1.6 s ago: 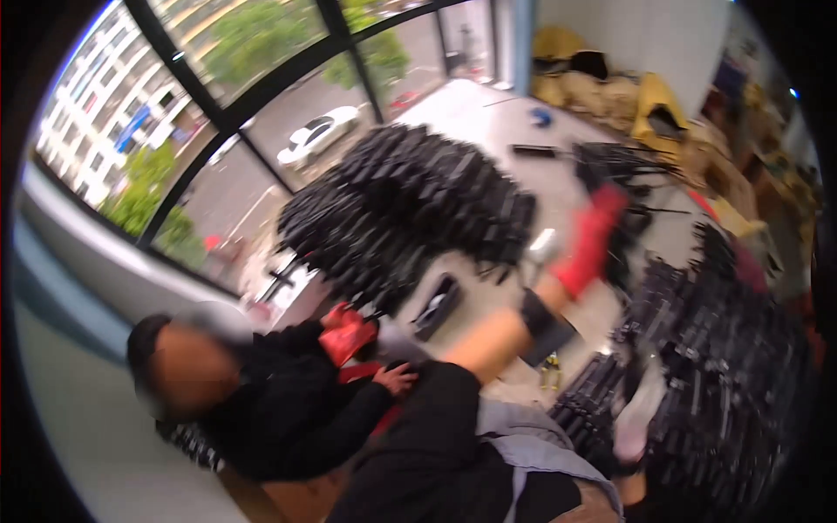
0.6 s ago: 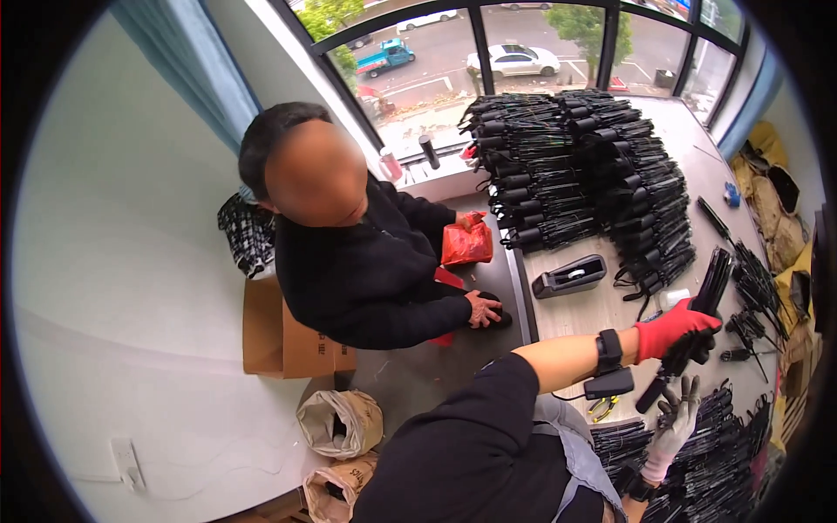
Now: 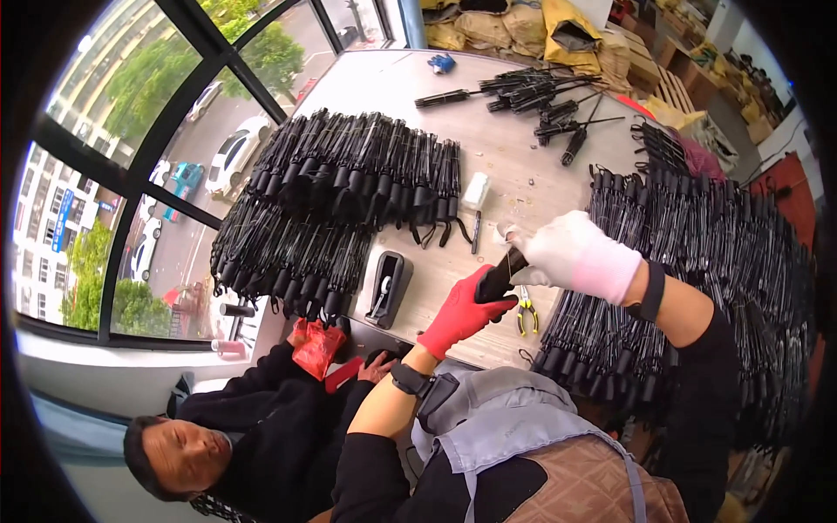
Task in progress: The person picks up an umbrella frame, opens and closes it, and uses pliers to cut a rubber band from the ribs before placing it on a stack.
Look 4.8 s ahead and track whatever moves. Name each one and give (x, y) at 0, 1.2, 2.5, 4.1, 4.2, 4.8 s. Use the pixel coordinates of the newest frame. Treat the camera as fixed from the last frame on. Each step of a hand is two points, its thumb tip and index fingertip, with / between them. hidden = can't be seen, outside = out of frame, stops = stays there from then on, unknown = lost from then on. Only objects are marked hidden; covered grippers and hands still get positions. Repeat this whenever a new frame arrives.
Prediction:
black folding umbrella frame: (497, 280) (465, 360) (484, 365) (308, 273) (303, 274) hidden
yellow-handled pliers: (526, 311) (549, 292) (546, 303) (502, 331) stops
left hand: (513, 298)/(508, 281) (486, 358)/(490, 356) (506, 366)/(497, 366) (337, 270)/(315, 253) (328, 272)/(303, 253) (513, 309)/(516, 309)
right hand: (523, 269)/(516, 229) (564, 304)/(553, 290) (580, 299)/(570, 287) (548, 358)/(550, 354) (549, 362)/(551, 359) (566, 345)/(556, 354)

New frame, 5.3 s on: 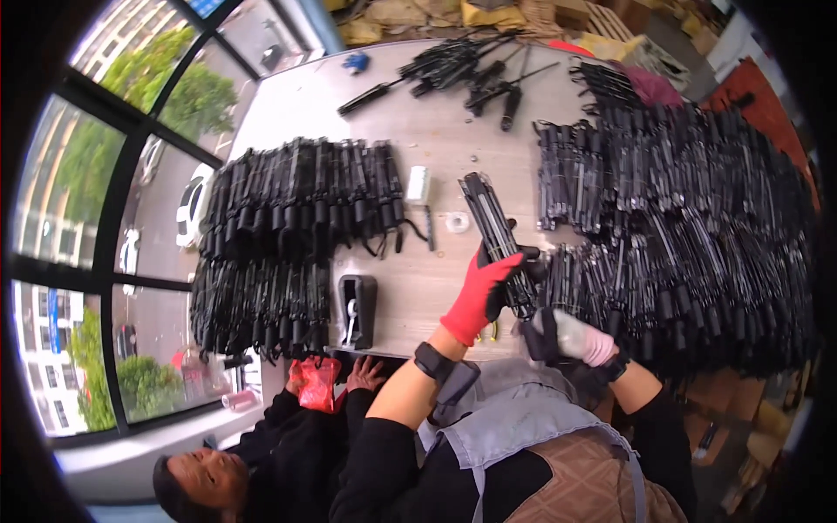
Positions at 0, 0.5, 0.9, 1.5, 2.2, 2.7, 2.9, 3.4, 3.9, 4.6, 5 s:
black folding umbrella frame: (505, 259) (468, 269) (450, 324) (425, 223) (460, 173) (549, 62) (519, 50) (418, 61) (540, 145) (522, 32) (466, 6)
left hand: (507, 244)/(508, 223) (487, 283)/(440, 247) (459, 323)/(446, 299) (402, 215)/(442, 197) (462, 164)/(488, 180) (587, 97)/(524, 69) (566, 89)/(517, 67) (228, 173)/(265, 129) (562, 102)/(562, 116) (565, 121)/(539, 124) (466, 130)/(417, 107)
right hand: (535, 328)/(533, 327) (491, 249)/(492, 240) (508, 275)/(506, 284) (485, 286)/(493, 260) (510, 257)/(507, 254) (566, 150)/(565, 121) (548, 164)/(545, 132) (600, 278)/(576, 272) (596, 229)/(564, 234) (559, 190)/(563, 158) (591, 225)/(573, 210)

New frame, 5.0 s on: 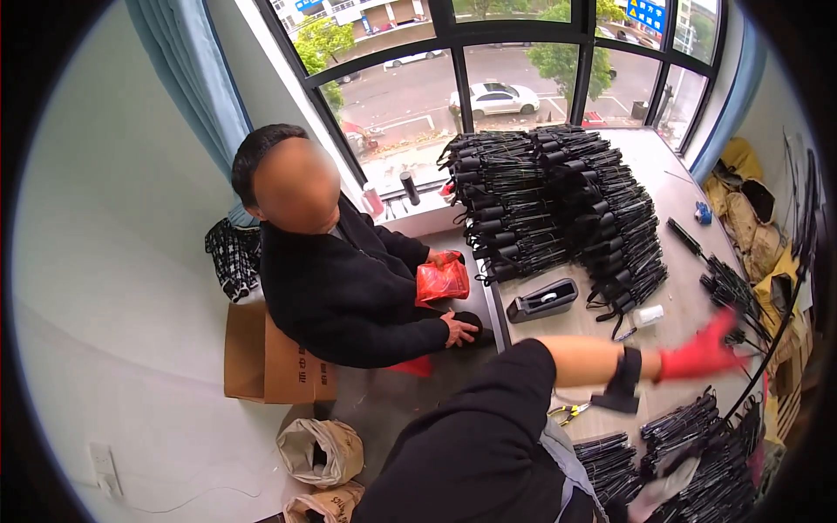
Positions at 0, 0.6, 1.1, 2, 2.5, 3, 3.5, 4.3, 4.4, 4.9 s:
black folding umbrella frame: (789, 301) (699, 290) (692, 363) (629, 345) (581, 349) (584, 402) (583, 401) (589, 356) stops
yellow-handled pliers: (566, 412) (566, 412) (566, 412) (566, 412) (565, 426) (642, 425) (638, 420) (584, 422) (574, 422) (568, 420)
left hand: (743, 341)/(738, 303) (722, 206)/(732, 226) (712, 369)/(716, 363) (644, 357)/(647, 357) (600, 351)/(597, 360) (591, 421)/(595, 418) (589, 422)/(589, 417) (605, 361)/(605, 352) stops
right hand: (682, 458)/(683, 443) (638, 494)/(626, 478) (683, 426)/(687, 409) (626, 400)/(616, 405) (564, 421)/(565, 425) (645, 447)/(652, 425) (645, 442)/(651, 429) (575, 435)/(583, 428) (567, 433)/(577, 426) (563, 432)/(572, 427)

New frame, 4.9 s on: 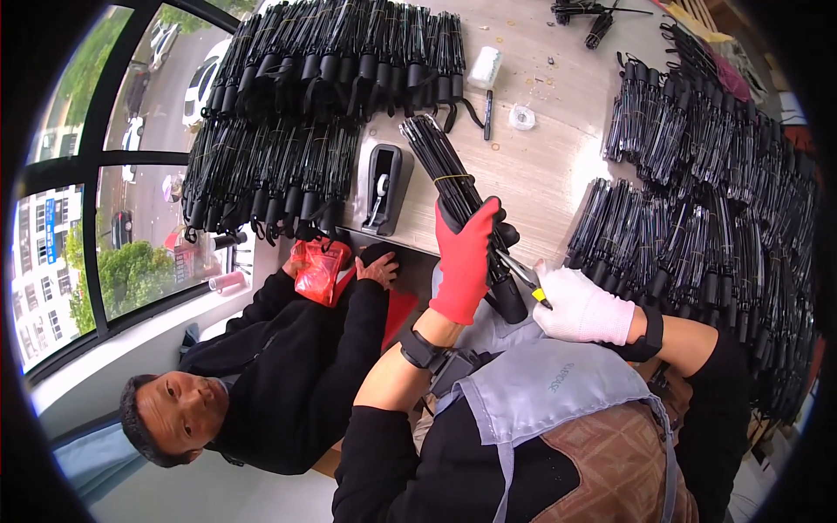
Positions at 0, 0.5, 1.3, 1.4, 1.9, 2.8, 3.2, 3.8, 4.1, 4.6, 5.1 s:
black folding umbrella frame: (466, 216) (427, 222) (291, 180) hidden hidden hidden hidden hidden hidden hidden hidden
black folding umbrella frame: hidden hidden hidden hidden (686, 138) (513, 142) (513, 137) (529, 162) (541, 148) (517, 175) (582, 80)
yellow-handled pliers: (534, 289) (539, 235) (524, 227) stops
left hand: (497, 203)/(474, 186) (439, 203)/(434, 196) (302, 181)/(276, 170) (324, 185)/(301, 173) (457, 210)/(451, 187) (472, 56)/(482, 52) (529, 120)/(522, 106) (555, 178)/(533, 122) (562, 168)/(532, 126) (541, 214)/(542, 170) (569, 67)/(599, 57)
right hand: (542, 304)/(546, 279) (531, 249)/(534, 246) (601, 190)/(607, 189) (634, 181)/(641, 181) (675, 167)/(677, 173) (537, 233)/(542, 233) (551, 224)/(552, 218) (551, 157)/(547, 145) (594, 124)/(591, 128) (703, 143)/(699, 143) (617, 187)/(611, 171)

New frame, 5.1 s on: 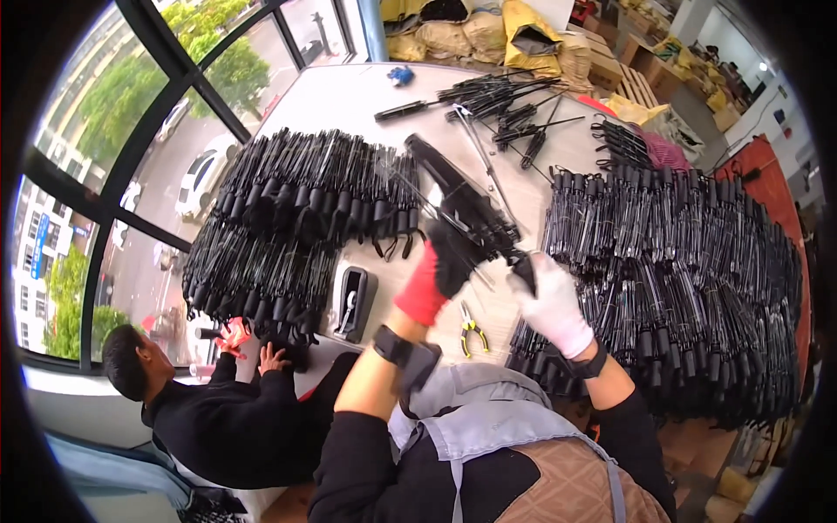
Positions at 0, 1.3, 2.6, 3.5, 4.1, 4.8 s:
black folding umbrella frame: (473, 212) (554, 98) (549, 161) (508, 21) (391, 137) (464, 175)
left hand: (453, 208)/(483, 193) (575, 156)/(548, 140) (569, 121)/(558, 120) (593, 182)/(568, 166) (276, 97)/(347, 50) (437, 138)/(465, 144)
right hand: (508, 281)/(511, 271) (554, 190)/(559, 167) (584, 227)/(562, 218) (564, 221)/(569, 201) (582, 345)/(560, 339) (526, 236)/(505, 242)

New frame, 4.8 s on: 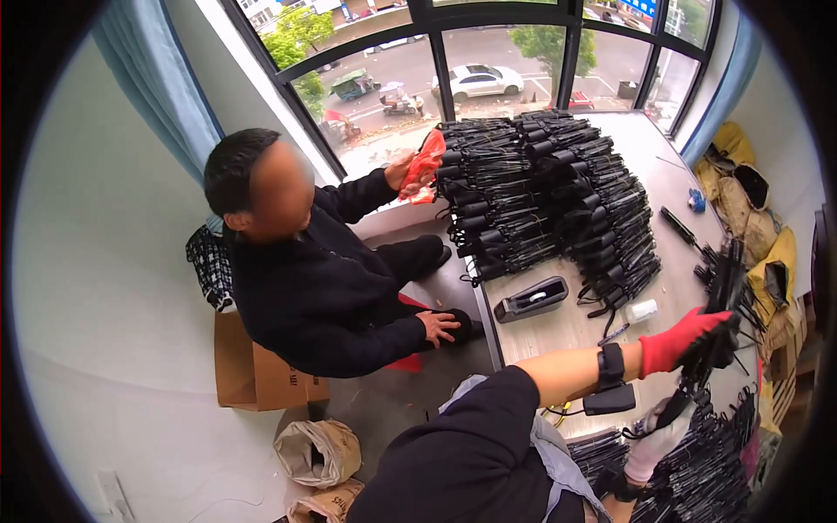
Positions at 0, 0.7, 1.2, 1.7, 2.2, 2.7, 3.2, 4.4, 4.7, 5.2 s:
black folding umbrella frame: (709, 333) (619, 341) (603, 359) (543, 358) (521, 280) (516, 232) hidden hidden hidden hidden
black folding umbrella frame: hidden hidden hidden hidden hidden hidden (577, 451) (618, 346) (625, 352) (603, 373)
left hand: (730, 303)/(731, 322) (634, 361)/(641, 344) (617, 371)/(624, 355) (560, 343)/(561, 335) (539, 289)/(529, 260) (517, 233)/(527, 211) (570, 455)/(580, 435) (638, 332)/(635, 333) (649, 303)/(652, 313) (617, 380)/(622, 363)
right hand: (684, 403)/(672, 392) (672, 374)/(695, 348) (628, 375)/(617, 377) (564, 383)/(553, 392) (559, 401)/(550, 405) (548, 485)/(544, 489) (546, 472)/(550, 472) (600, 397)/(592, 401) (593, 408)/(588, 412) (633, 374)/(643, 365)

